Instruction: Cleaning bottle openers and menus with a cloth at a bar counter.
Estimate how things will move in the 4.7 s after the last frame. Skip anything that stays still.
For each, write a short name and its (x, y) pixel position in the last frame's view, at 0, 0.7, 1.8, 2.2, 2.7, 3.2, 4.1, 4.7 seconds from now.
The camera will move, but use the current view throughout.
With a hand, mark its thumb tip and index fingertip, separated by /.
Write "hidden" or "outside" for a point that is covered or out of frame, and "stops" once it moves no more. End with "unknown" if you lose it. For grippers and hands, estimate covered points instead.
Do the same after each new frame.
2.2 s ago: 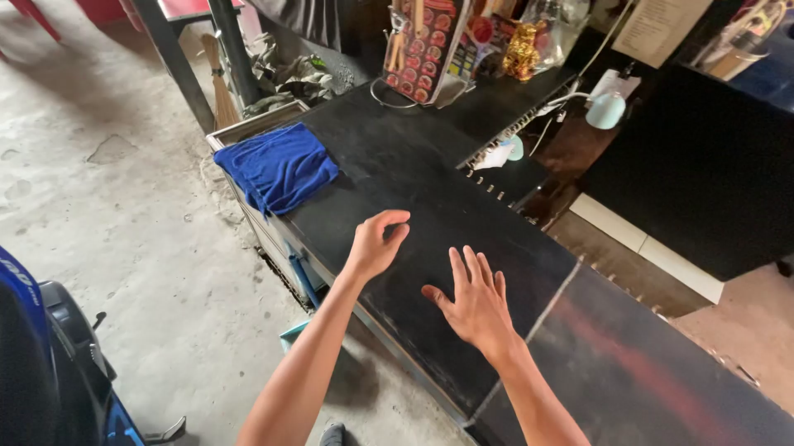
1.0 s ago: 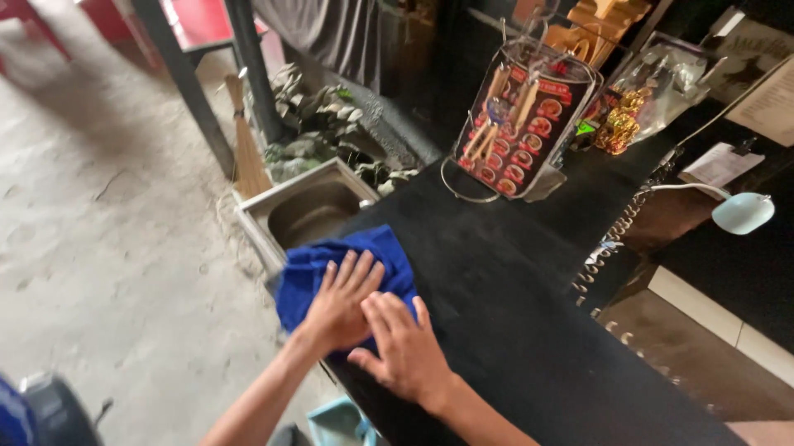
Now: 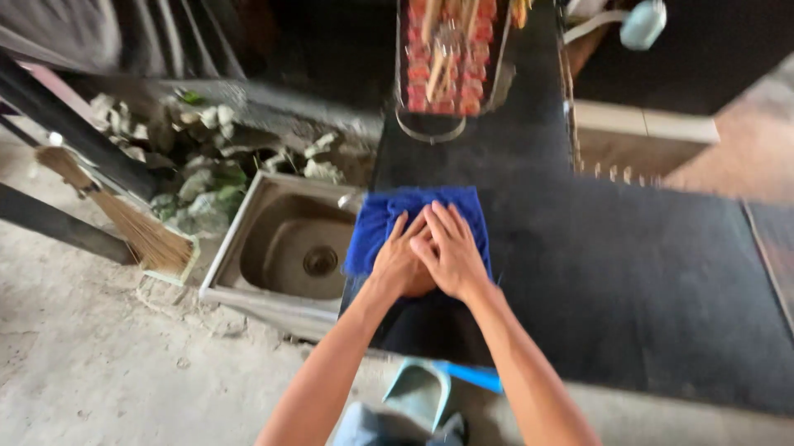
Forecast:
blue cloth: (419, 232) (442, 246) stops
light blue dustpan with long handle: (424, 389) (451, 395) outside outside outside outside outside outside
left hand: (444, 266)/(451, 226) (458, 437)/(466, 431) (231, 403)/(228, 384) (107, 395)/(121, 384) (10, 402)/(4, 381) outside outside (3, 241)/(4, 221)
right hand: (417, 245)/(429, 210) (503, 381)/(509, 384) (189, 405)/(202, 396) (44, 426)/(66, 413) outside outside outside outside

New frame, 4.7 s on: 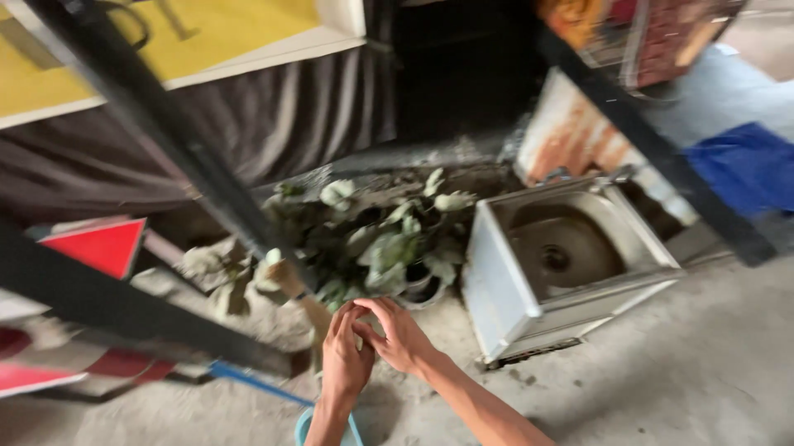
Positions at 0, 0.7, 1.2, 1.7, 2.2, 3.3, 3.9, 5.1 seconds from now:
blue cloth: (744, 167) (744, 167) (744, 167) (683, 151) (684, 146) (666, 150) (699, 84) (692, 100)
wooden-handled bottle opener: hidden hidden hidden (695, 25) (695, 25) (689, 28) (786, 66) (793, 74)
left hand: (363, 332)/(362, 307) (624, 244)/(637, 223) (641, 152)/(642, 141) (629, 83)/(617, 65) (614, 103)/(610, 91) (648, 59)/(641, 55) (717, 108)/(715, 104) (716, 105)/(721, 116)
right hand: (361, 327)/(357, 301) (626, 233)/(633, 216) (681, 179)/(702, 156) (662, 157)/(663, 130) (659, 154)/(656, 127) (673, 131)/(661, 137) (725, 59)/(718, 66) (725, 67)/(711, 82)

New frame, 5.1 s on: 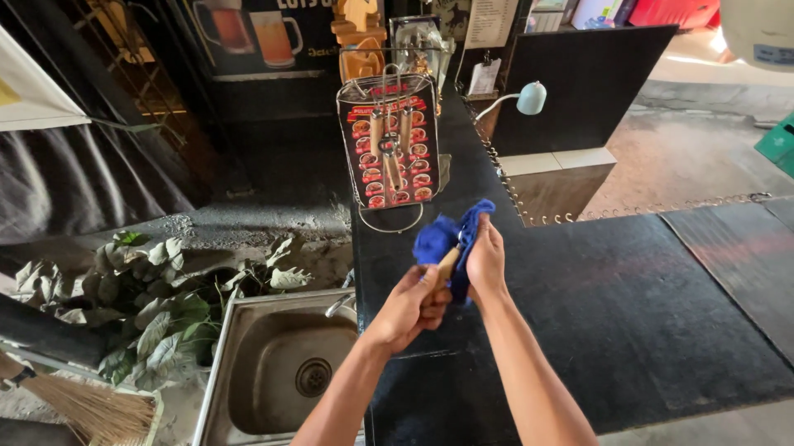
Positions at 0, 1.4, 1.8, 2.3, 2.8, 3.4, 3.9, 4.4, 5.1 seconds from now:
blue cloth: (454, 245) (416, 298) (429, 317) (428, 315) (454, 281) (446, 325) (462, 290) (457, 335) (554, 309)
wooden-handled bottle opener: (444, 268) hidden (431, 283) (423, 267) (440, 265) (445, 264) (452, 253) (465, 263) (554, 250)
left hand: (433, 269)/(441, 282) (405, 262)/(405, 257) (423, 263)/(423, 259) (412, 235)/(417, 235) (433, 258)/(438, 238) (443, 252)/(461, 256) (444, 248)/(464, 252) (450, 247)/(473, 257) (489, 263)/(484, 242)
right hand: (485, 215)/(468, 230) (421, 280)/(421, 280) (439, 280)/(430, 259) (424, 302)/(437, 270) (455, 275)/(449, 266) (461, 287)/(445, 285) (467, 276)/(473, 255) (485, 292)/(459, 298) (555, 281)/(571, 280)

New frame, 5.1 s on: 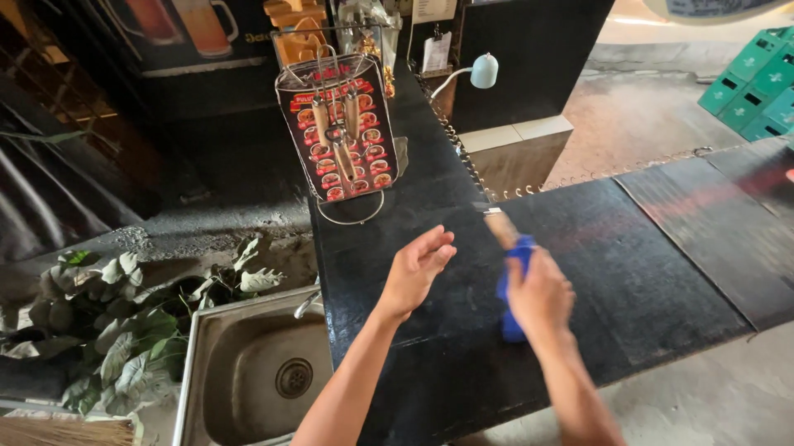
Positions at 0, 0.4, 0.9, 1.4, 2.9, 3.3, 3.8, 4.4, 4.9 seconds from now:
blue cloth: (515, 285) (557, 286) (597, 297) (517, 271) (401, 216) (419, 251) (438, 228) (438, 258) (419, 247)
wooden-handled bottle opener: (501, 229) (539, 239) (559, 260) stops
wooden-handled bottle opener: (344, 157) (344, 157) (344, 157) (339, 163) hidden (380, 254) (390, 264) (399, 264) (408, 279)
left hand: (446, 247)/(441, 226) (431, 266)/(429, 252) (404, 276)/(407, 264) (359, 192)/(345, 184) (387, 254)/(389, 224) (390, 263)/(384, 244) (374, 271)/(409, 284) (382, 269)/(412, 292) (397, 277)/(418, 300)
right hand: (513, 257)/(529, 255) (544, 257)/(567, 263) (597, 259)/(611, 274) (570, 253)/(538, 236) (404, 204)/(417, 184) (426, 215)/(437, 235) (470, 219)/(441, 209) (461, 218)/(432, 223) (423, 232)/(430, 238)

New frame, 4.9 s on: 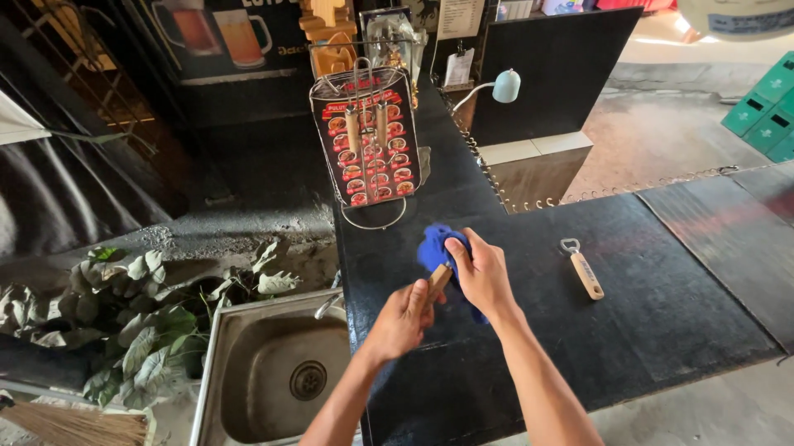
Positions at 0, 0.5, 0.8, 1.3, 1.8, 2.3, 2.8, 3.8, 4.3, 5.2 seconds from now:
blue cloth: (444, 251) (464, 260) (426, 249) (441, 253) (471, 235) (447, 271) (473, 262) (561, 284) (606, 311) (494, 260)
wooden-handled bottle opener: (438, 280) (412, 264) (442, 290) (450, 306) (435, 261) (437, 243) (459, 282) (530, 250) (545, 268) (555, 270)
left hand: (422, 280)/(440, 304) (392, 264)/(417, 292) (428, 283)/(454, 305) (439, 258)/(442, 236) (421, 229)/(421, 219) (427, 219)/(429, 213) (447, 234)/(451, 232) (509, 217)/(512, 209) (529, 237)/(532, 236) (476, 257)/(470, 255)
right hand: (449, 237)/(454, 243) (503, 232)/(456, 227) (455, 247)/(438, 254) (457, 245)/(440, 264) (498, 237)/(473, 225) (439, 271)/(446, 244) (473, 250)/(453, 241) (538, 282)/(565, 275) (604, 284)/(612, 285) (515, 249)/(495, 227)

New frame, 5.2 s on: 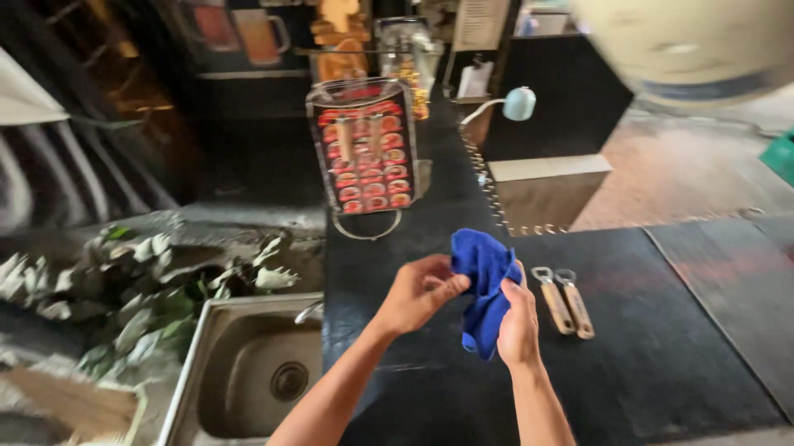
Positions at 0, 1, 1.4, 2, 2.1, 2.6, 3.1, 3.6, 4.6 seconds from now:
blue cloth: (484, 287) (392, 309) (404, 287) (446, 261) (451, 272) (442, 268) (448, 261) (451, 270) (447, 309)
wooden-handled bottle opener: (345, 138) (329, 110) (335, 150) (378, 224) (385, 236) (419, 296) (412, 280) (431, 320) (421, 252)
left hand: (465, 281)/(461, 278) (332, 129)/(322, 118) (342, 174)/(357, 173) (400, 290)/(419, 261) (399, 284)/(417, 259) (406, 289)/(419, 304) (414, 292)/(424, 287) (420, 277)/(421, 261) (409, 199)/(415, 198)
right hand: (507, 278)/(489, 252) (409, 290)/(402, 275) (438, 295)/(424, 268) (463, 243)/(461, 256) (467, 244)/(458, 267) (465, 257)/(432, 253) (457, 239)/(446, 235) (466, 251)/(444, 268) (482, 274)/(434, 261)

